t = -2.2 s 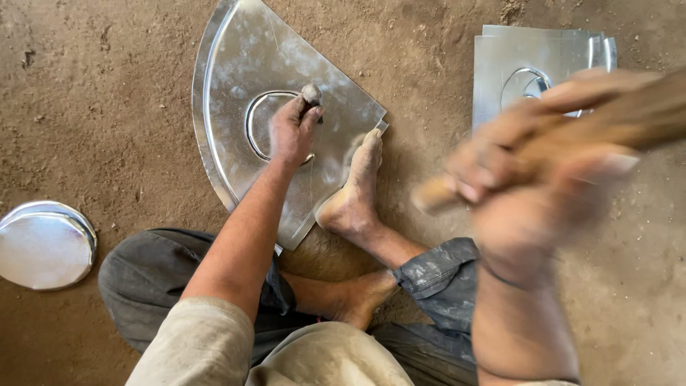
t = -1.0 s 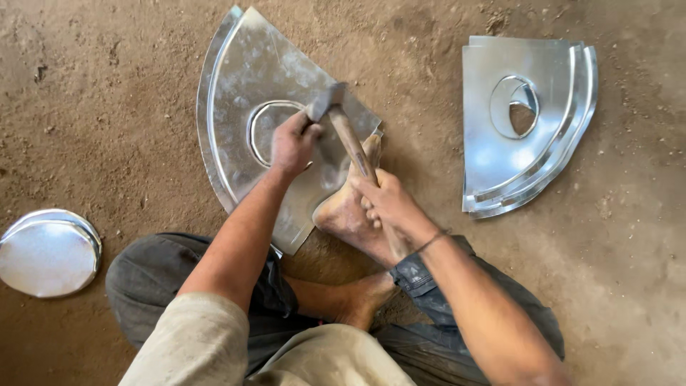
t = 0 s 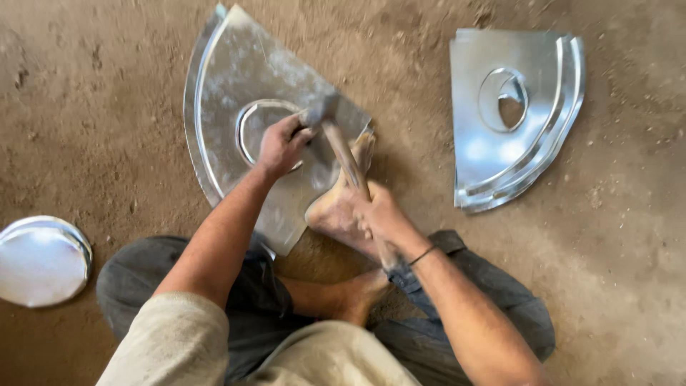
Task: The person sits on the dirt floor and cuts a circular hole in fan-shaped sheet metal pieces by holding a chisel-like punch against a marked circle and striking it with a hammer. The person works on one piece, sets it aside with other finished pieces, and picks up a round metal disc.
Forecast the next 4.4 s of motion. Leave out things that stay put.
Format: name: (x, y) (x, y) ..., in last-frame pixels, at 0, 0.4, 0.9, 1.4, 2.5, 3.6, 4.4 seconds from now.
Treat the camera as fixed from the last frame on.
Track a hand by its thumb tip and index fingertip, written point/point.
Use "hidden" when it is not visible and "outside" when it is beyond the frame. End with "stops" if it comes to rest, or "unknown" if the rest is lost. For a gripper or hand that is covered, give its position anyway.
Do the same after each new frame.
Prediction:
wooden-handled hammer: (345, 161) (545, 145) (570, 171) (579, 205) (356, 187) (333, 193) (467, 154)
steel chisel punch: (302, 124) (307, 127) (309, 131) (313, 136) (313, 143) (306, 150) (306, 151)
left hand: (310, 130)/(311, 116) (312, 139)/(312, 125) (312, 143)/(313, 131) (312, 150)/(313, 136) (311, 155)/(313, 143) (309, 159)/(312, 151) (306, 160)/(314, 149)
right hand: (357, 186)/(357, 189) (408, 185)/(405, 177) (411, 199)/(412, 187) (422, 214)/(412, 204) (351, 212)/(347, 217) (339, 223)/(338, 234) (416, 242)/(398, 244)

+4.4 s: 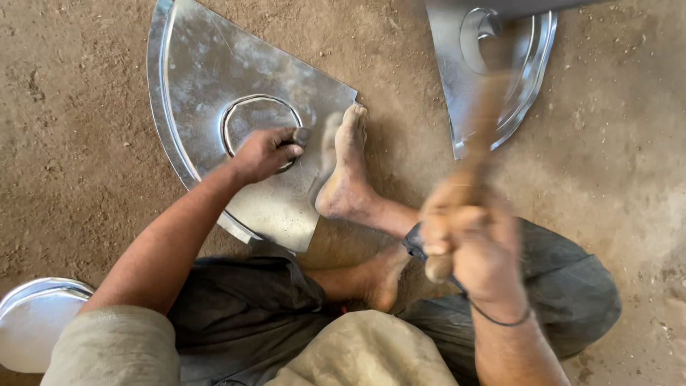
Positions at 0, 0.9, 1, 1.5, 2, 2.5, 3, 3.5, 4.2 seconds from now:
wooden-handled hammer: (488, 113) (374, 167) (351, 178) (354, 267) (335, 233) (358, 254) stops
steel chisel punch: (296, 139) (297, 141) (297, 140) (212, 116) (277, 151) (370, 200) (169, 260) (245, 155) (23, 298)
fan-shaped metal sheet: (251, 121) (251, 121) (251, 121) (243, 127) (256, 132) (374, 91) outside (479, 39) (479, 39)
single round metal disc: hidden hidden hidden hidden hidden (264, 126) (264, 126) (264, 126) (228, 138)
stack of round metal discs: (41, 324) (41, 324) (41, 324) (41, 324) (41, 324) (41, 324) (41, 324) (41, 324) (50, 313)
left hand: (298, 150)/(303, 135) (297, 152)/(302, 139) (296, 151)/(301, 138) (246, 117)/(237, 120) unknown
right hand: (461, 218)/(435, 221) (363, 213)/(363, 219) (354, 222)/(358, 226) (370, 303)/(376, 305) (331, 268)/(343, 226) (377, 167)/(388, 149) (597, 86)/(611, 69) (326, 175)/(322, 153) (228, 110)/(229, 105)

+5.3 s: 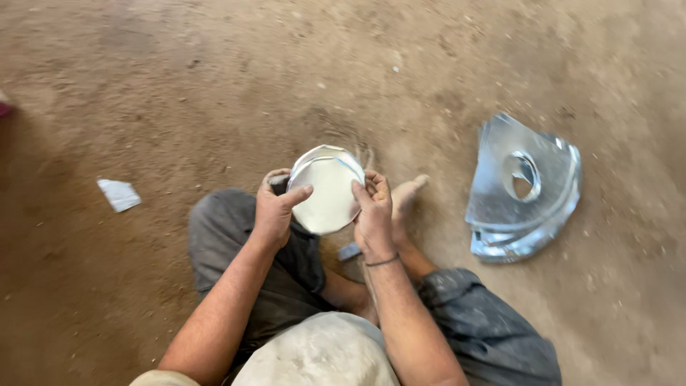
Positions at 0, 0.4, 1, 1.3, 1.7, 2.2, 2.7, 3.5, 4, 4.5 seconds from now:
wooden-handled hammer: (364, 277) (370, 285) (417, 314) (444, 322) (489, 248) (536, 211) (632, 181) (593, 172) (562, 145) (577, 140)
steel chisel punch: (278, 181) (308, 208) (433, 227) (476, 238) (508, 175) (557, 150) outside (596, 104) (554, 72) (560, 68)
fan-shaped metal sheet: (520, 177) (520, 177) (520, 177) (520, 177) (520, 177) (520, 177) (520, 177) (524, 183) (580, 146) (597, 117)
stack of fan-shaped metal sheets: (524, 193) (524, 193) (524, 193) (524, 193) (524, 193) (524, 193) (524, 193) (524, 196) (586, 159) (604, 133)
single round metal disc: (325, 194) (348, 217) (470, 260) (505, 273) (537, 202) (575, 173) (671, 144) (598, 151) (566, 115) (585, 110)
stack of round metal discs: (326, 187) (375, 221) (558, 330) (599, 346) (622, 241) (675, 201) outside outside outside outside
left hand: (302, 185)/(291, 171) (333, 209)/(334, 200) (461, 244)/(459, 211) (498, 254)/(487, 233) (529, 184)/(526, 179) (569, 161)/(564, 158) outside (605, 127)/(594, 111) (568, 91)/(554, 76) (579, 86)/(562, 72)
right hand: (358, 185)/(363, 178) (361, 281)/(371, 275) (425, 278)/(423, 264) (482, 337)/(478, 325) (542, 382)/(554, 385) outside outside (545, 228)/(536, 242) (587, 168)/(559, 152) (603, 139)/(578, 129)

